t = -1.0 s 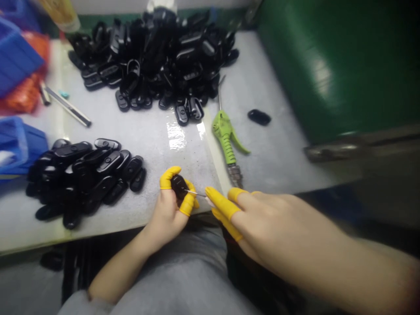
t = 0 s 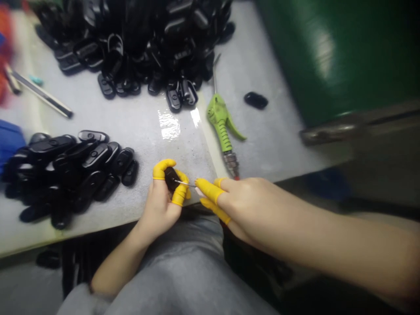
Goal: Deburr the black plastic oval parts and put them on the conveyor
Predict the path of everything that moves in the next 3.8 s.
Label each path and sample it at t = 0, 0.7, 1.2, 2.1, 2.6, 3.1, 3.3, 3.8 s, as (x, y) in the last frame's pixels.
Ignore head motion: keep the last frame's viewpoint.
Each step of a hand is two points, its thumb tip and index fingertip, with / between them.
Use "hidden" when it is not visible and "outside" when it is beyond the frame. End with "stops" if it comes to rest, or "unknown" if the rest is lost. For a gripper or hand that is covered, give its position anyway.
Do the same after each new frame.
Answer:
right hand: (218, 203)/(216, 206) (218, 196)/(209, 198) (216, 194)/(203, 191) (220, 191)/(207, 184) (216, 194)/(213, 197) (198, 196)/(202, 204) (196, 194)/(207, 207) (218, 194)/(212, 198)

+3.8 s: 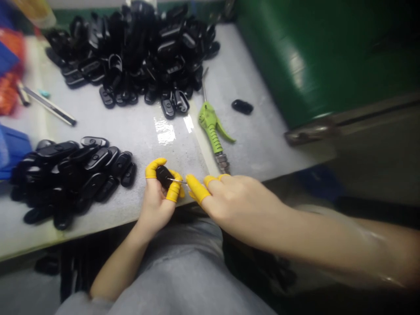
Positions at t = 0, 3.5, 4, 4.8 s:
white-handled deburring tool: (192, 186) hidden hidden (299, 124)
black plastic oval part: (164, 177) (116, 200) stops
left hand: (181, 179)/(167, 163) (204, 195)/(197, 196) (201, 197)/(198, 197) (195, 195)/(192, 202)

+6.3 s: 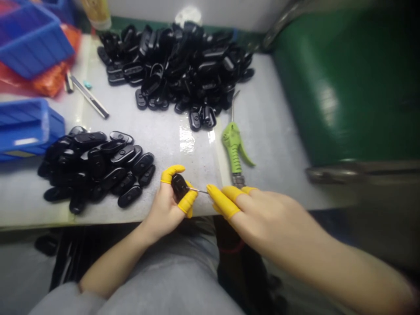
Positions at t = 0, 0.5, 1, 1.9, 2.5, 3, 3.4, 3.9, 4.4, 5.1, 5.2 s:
white-handled deburring tool: (214, 195) (210, 198) (208, 199) (205, 199) (202, 198) (217, 192) (214, 192) (213, 192) (354, 99) (244, 213) (213, 225)
black plastic oval part: (180, 186) (181, 187) (181, 188) (180, 187) (178, 186) (177, 185) (171, 181) (122, 163) (124, 160) (128, 156) (128, 156)
black plastic oval part: hidden hidden hidden hidden hidden hidden hidden hidden hidden (230, 196) (198, 204)
left hand: (196, 191)/(183, 172) (195, 191)/(187, 174) (193, 190)/(185, 178) (193, 188)/(184, 175) (193, 188)/(183, 174) (196, 186)/(181, 173) (191, 183)/(178, 169) (129, 169)/(121, 155) (149, 179)/(145, 165) (209, 203)/(203, 170) (208, 207)/(198, 169)
right hand: (234, 204)/(215, 197) (233, 210)/(215, 203) (227, 213)/(214, 209) (212, 208)/(211, 216) (206, 205)/(206, 207) (217, 198)/(209, 184) (212, 196)/(208, 188) (212, 193)/(207, 189) (341, 107)/(342, 109) (228, 211)/(227, 177) (204, 233)/(196, 193)

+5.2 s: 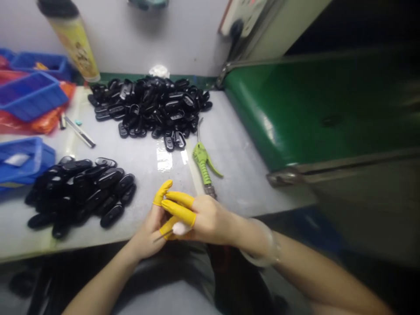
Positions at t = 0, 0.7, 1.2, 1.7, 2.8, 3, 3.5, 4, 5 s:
white-handled deburring tool: (178, 228) (182, 213) (184, 215) (181, 214) (181, 209) (187, 205) (179, 221) (168, 243) (301, 141)
black plastic oval part: (168, 213) (158, 205) (161, 207) (158, 205) (155, 203) (155, 202) (157, 211) (107, 206) (107, 206)
left hand: (177, 215)/(171, 183) (169, 206)/(162, 194) (171, 208)/(164, 196) (169, 205)/(160, 194) (169, 202)/(159, 192) (169, 200)/(159, 191) (165, 214)/(161, 194) (117, 214)/(102, 193) unknown
right hand: (172, 237)/(165, 203) (202, 216)/(184, 209) (193, 222)/(189, 221) (186, 220)/(184, 223) (187, 212)/(181, 202) (189, 211)/(187, 201) unknown

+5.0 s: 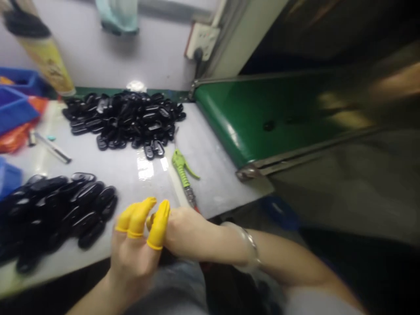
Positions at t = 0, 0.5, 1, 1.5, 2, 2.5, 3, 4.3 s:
white-handled deburring tool: (254, 144) (279, 120) (230, 157) (154, 216) (161, 216) (160, 216) (164, 215) (159, 216)
black plastic oval part: (268, 126) (227, 155) (183, 187) (134, 221) (130, 214) (137, 213) (138, 213) (140, 213)
right hand: (160, 230)/(161, 232) (267, 123)/(279, 127) unknown

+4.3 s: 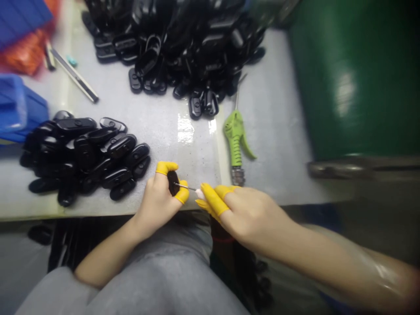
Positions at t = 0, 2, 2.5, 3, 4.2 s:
white-handled deburring tool: (200, 193) outside (238, 193) (211, 198) (206, 196)
black plastic oval part: (173, 182) (143, 171) (150, 177) stops
left hand: (182, 184)/(177, 171) (171, 191)/(169, 172) (199, 185)/(184, 157) (195, 186)/(180, 171) (189, 185)/(178, 171)
right hand: (206, 199)/(204, 192) outside (210, 197)/(209, 183) (226, 208)/(213, 197) (210, 200)/(208, 207)

